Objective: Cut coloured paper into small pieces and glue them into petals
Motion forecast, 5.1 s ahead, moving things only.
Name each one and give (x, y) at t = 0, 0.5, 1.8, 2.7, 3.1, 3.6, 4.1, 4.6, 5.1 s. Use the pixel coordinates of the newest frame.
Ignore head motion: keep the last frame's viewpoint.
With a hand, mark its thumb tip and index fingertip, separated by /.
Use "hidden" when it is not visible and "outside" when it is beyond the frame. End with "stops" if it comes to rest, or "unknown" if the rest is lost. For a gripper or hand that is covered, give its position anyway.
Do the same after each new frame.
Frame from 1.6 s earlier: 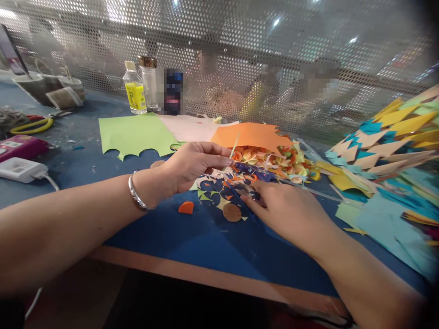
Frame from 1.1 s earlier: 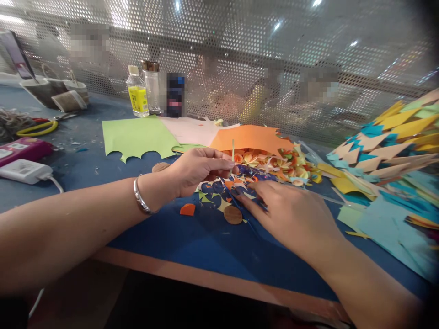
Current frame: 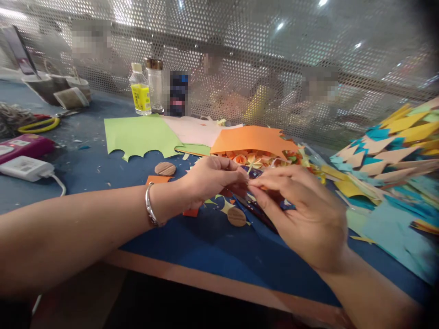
small light green paper strip: (248, 180) (249, 180) (251, 183) (252, 183) (251, 183) (251, 185) (252, 184) (254, 185) (232, 152)
left hand: (247, 177)/(246, 181) (249, 185)/(247, 188) (261, 193)/(253, 196) (262, 195)/(249, 186) (259, 195)/(249, 179) (259, 194)/(249, 181) (258, 197)/(248, 183) (255, 194)/(250, 177) (237, 161)/(232, 156)
right hand: (258, 188)/(252, 186) (255, 184)/(255, 183) (260, 181)/(267, 173) (260, 180)/(267, 174) (257, 180)/(264, 176) (256, 181)/(262, 175) (256, 180)/(262, 176) (260, 178)/(266, 173) (245, 206)/(246, 210)

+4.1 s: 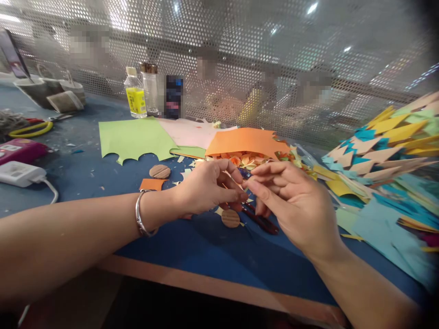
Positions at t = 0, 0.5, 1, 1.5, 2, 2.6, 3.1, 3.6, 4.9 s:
small light green paper strip: (244, 186) (246, 187) (226, 154) (227, 154) (221, 151) (234, 171) (239, 172) (239, 181) (240, 188)
blue paintbrush: hidden hidden hidden hidden (251, 183) (287, 161) (278, 166) (282, 166) (288, 172)
left hand: (251, 199)/(241, 185) (247, 196)/(243, 179) (230, 164)/(225, 159) (232, 163)/(227, 158) (227, 160)/(219, 159) (237, 176)/(231, 175) (245, 179)/(238, 179) (237, 156)/(239, 175) (247, 176)/(240, 194)
right hand: (248, 182)/(254, 178) (253, 180)/(258, 175) (239, 208)/(240, 212) (247, 214)/(250, 218) (247, 193)/(249, 196) (271, 166)/(268, 173) (270, 163)/(263, 165) (270, 166)/(262, 166) (264, 172)/(261, 182)

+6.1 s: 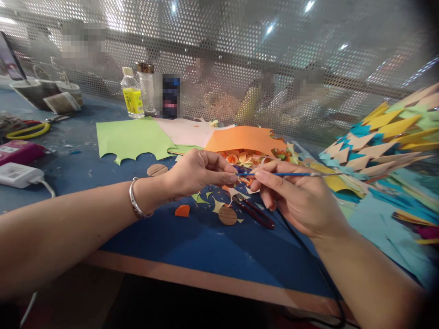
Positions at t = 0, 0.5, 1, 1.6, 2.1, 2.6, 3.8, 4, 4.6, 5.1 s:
small light green paper strip: (237, 180) (235, 183) (235, 184) (234, 181) (234, 182) (227, 175) (225, 167) (225, 168) (223, 168) (228, 176)
blue paintbrush: (285, 175) (286, 175) (286, 178) (285, 180) (286, 181) (282, 175) (286, 179) (283, 180) (272, 173) (262, 166)
left hand: (241, 179)/(235, 179) (239, 171)/(236, 179) (237, 179)/(234, 178) (233, 182)/(231, 173) (233, 181)/(233, 176) (229, 170)/(225, 166) (224, 167)/(221, 159) (225, 166)/(222, 160) (224, 167)/(223, 162) (226, 173)/(225, 165)
right hand: (257, 173)/(255, 183) (258, 174)/(259, 184) (257, 177)/(255, 183) (254, 179)/(254, 188) (252, 178)/(253, 187) (261, 171)/(261, 182) (251, 178)/(259, 193) (249, 182)/(257, 199) (243, 184)/(259, 200) (238, 186)/(250, 201)

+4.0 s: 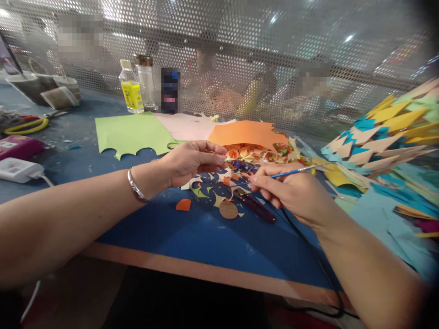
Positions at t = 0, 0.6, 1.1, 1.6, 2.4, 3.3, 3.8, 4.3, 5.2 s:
small light green paper strip: (226, 162) (224, 162) (228, 170) (229, 177) (230, 189) (233, 183) (233, 183) (232, 184) (226, 194)
blue paintbrush: (284, 174) (273, 167) (263, 160) (232, 171) hidden hidden hidden hidden hidden
left hand: (226, 160)/(222, 154) (224, 161)/(223, 156) (226, 167)/(226, 159) (221, 172)/(224, 164) (227, 189)/(235, 180) (232, 185)/(229, 175) (233, 190)/(233, 180) (234, 185)/(230, 177) (185, 206)/(188, 206)
right hand: (250, 176)/(258, 193) (243, 179)/(260, 194) (238, 180)/(251, 195) (235, 188)/(256, 200) (238, 193)/(231, 191) (239, 188)/(234, 187) (237, 188)/(234, 187) (237, 187)/(234, 189) (229, 195)/(227, 197)

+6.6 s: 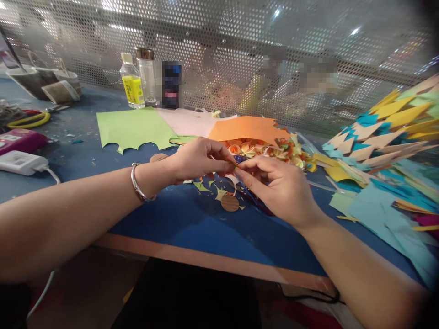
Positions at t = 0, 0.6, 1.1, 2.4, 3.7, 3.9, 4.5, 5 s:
left hand: (235, 169)/(235, 168) (237, 169)/(235, 169) (239, 169)/(235, 170) (239, 169)/(243, 172) (230, 169)/(232, 172) stops
right hand: (238, 174)/(237, 175) (242, 170)/(240, 173) (245, 169)/(241, 170) (245, 170)/(245, 172) (240, 173)/(239, 170) (241, 174)/(240, 171) stops

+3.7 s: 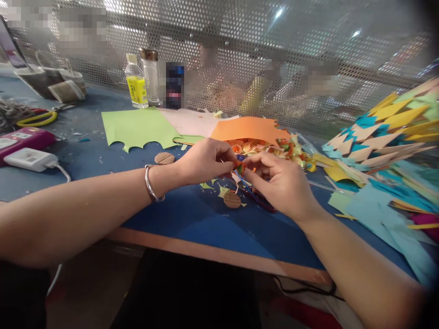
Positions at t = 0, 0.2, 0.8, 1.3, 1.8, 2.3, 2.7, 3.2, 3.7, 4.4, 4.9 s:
small light green paper strip: (241, 169) (241, 170) (241, 170) (240, 173) (233, 181) (230, 189) (240, 174) (249, 164) stops
small orange paper petal: (239, 165) (239, 167) (242, 166) (242, 167) (237, 177) (234, 187) (244, 172) (253, 164) stops
left hand: (233, 167)/(235, 169) (234, 169)/(236, 170) (238, 164)/(235, 166) (239, 168)/(237, 168) (234, 176)/(236, 169) (234, 181)/(239, 176) (232, 153)/(233, 151) (236, 165)/(244, 164) (235, 166)/(246, 163) (236, 167)/(247, 163) (234, 166)/(244, 160)
right hand: (243, 171)/(242, 168) (244, 172)/(243, 169) (244, 172)/(244, 170) (244, 173)/(242, 172) (239, 183)/(236, 172) (237, 193)/(232, 186) (246, 176)/(243, 170) (252, 169)/(251, 163) stops

